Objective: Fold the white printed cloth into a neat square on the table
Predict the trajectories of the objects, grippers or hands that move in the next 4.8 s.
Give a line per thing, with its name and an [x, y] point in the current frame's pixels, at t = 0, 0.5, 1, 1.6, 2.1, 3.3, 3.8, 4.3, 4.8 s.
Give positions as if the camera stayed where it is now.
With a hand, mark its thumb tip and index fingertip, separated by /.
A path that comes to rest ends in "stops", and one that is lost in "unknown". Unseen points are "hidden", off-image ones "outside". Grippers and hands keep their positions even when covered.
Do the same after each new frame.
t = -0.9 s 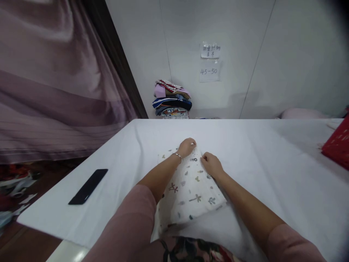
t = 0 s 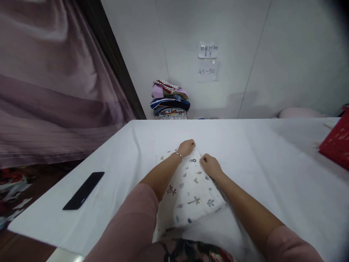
white printed cloth: [187, 186] [185, 188] [184, 184] [174, 177] [173, 175] [174, 175] [174, 175] [172, 178] [169, 179]
left hand: [194, 145]/[195, 146] [194, 149]/[195, 146] [166, 183]/[157, 173] [176, 181]/[174, 177] [190, 206]/[182, 194] [184, 188]/[185, 184] [180, 186]/[182, 179] [180, 186]/[181, 179] [179, 197]/[182, 185]
right hand: [202, 159]/[202, 162] [205, 171]/[205, 163] [218, 195]/[217, 180] [211, 195]/[207, 190] [195, 170]/[198, 173] [186, 185]/[188, 191] [183, 188]/[191, 198] [186, 197]/[190, 201] [187, 198]/[189, 204]

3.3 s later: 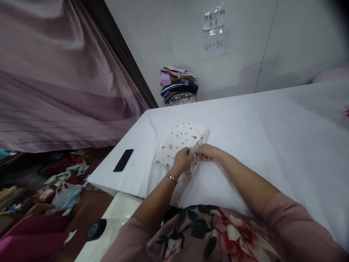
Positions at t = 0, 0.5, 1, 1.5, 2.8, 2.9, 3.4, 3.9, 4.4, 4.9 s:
left hand: [191, 154]/[193, 152] [188, 153]/[190, 149] [188, 153]/[189, 149] [188, 161]/[190, 153] [170, 149]/[166, 146] [170, 149]/[166, 146] [192, 156]/[191, 156] [189, 154]/[189, 160] stops
right hand: [193, 153]/[195, 156] [191, 155]/[197, 161] [193, 160]/[197, 163] [194, 161]/[196, 165] [194, 168]/[198, 169] [194, 168]/[197, 169] [193, 161]/[197, 165] [192, 154]/[199, 161] [194, 155]/[199, 159] [195, 147]/[201, 152]

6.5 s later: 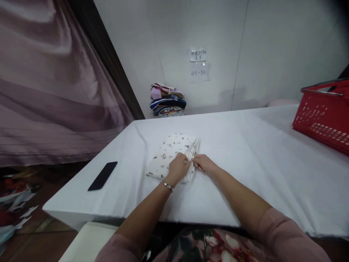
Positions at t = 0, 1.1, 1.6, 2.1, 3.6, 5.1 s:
left hand: [189, 161]/[186, 161] [188, 161]/[188, 162] [188, 163]/[187, 161] [187, 164]/[188, 163] [154, 173]/[156, 171] [185, 173]/[185, 177]
right hand: [191, 159]/[195, 163] [190, 158]/[193, 165] [191, 160]/[194, 165] [191, 159]/[194, 165] [189, 160]/[192, 163] [188, 168]/[187, 167]

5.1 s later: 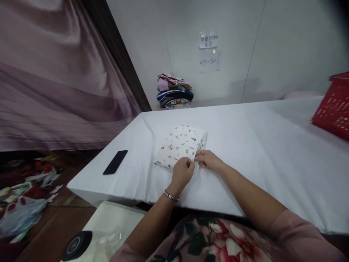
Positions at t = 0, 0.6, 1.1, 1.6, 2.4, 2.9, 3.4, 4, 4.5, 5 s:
left hand: [191, 163]/[191, 166] [190, 161]/[189, 165] [189, 161]/[189, 165] [191, 162]/[190, 165] [189, 164]/[191, 166] [163, 154]/[160, 150] [162, 153]/[161, 149] stops
right hand: [195, 158]/[193, 158] [192, 160]/[193, 159] [194, 158]/[195, 155] [193, 165]/[194, 158] [194, 166]/[192, 156] [193, 168]/[192, 153] [194, 166]/[191, 158] [204, 131]/[204, 132] stops

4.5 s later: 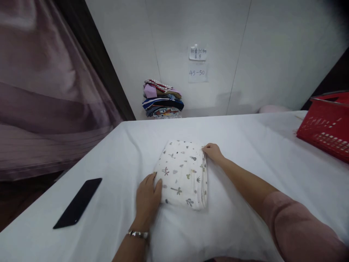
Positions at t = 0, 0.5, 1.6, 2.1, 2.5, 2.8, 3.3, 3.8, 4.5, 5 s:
left hand: [159, 181]/[156, 173] [160, 181]/[157, 173] [160, 180]/[157, 173] [194, 205]/[196, 190] [193, 206]/[199, 197] [204, 186]/[199, 182] [196, 177]/[195, 179] [197, 174]/[196, 179] [201, 178]/[197, 177] [202, 176]/[202, 179]
right hand: [203, 149]/[205, 151] [204, 149]/[205, 149] [208, 144]/[208, 147] [217, 186]/[214, 185] [208, 178]/[206, 176] [208, 178]/[206, 178] [208, 178]/[206, 177] [201, 173]/[207, 181] [202, 176]/[207, 181] [205, 177]/[207, 181]

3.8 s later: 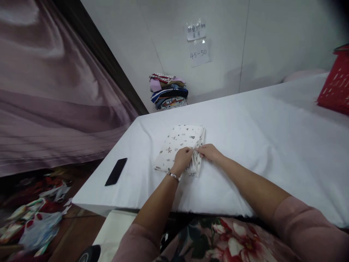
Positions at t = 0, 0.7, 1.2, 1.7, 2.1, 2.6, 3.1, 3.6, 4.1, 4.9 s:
left hand: [192, 150]/[193, 155] [196, 153]/[193, 153] [196, 151]/[197, 154] [196, 154]/[198, 156] [195, 154]/[192, 149] [194, 154]/[194, 154] [195, 155]/[195, 155] [176, 154]/[174, 149] [183, 161]/[181, 153] [194, 168]/[192, 169]

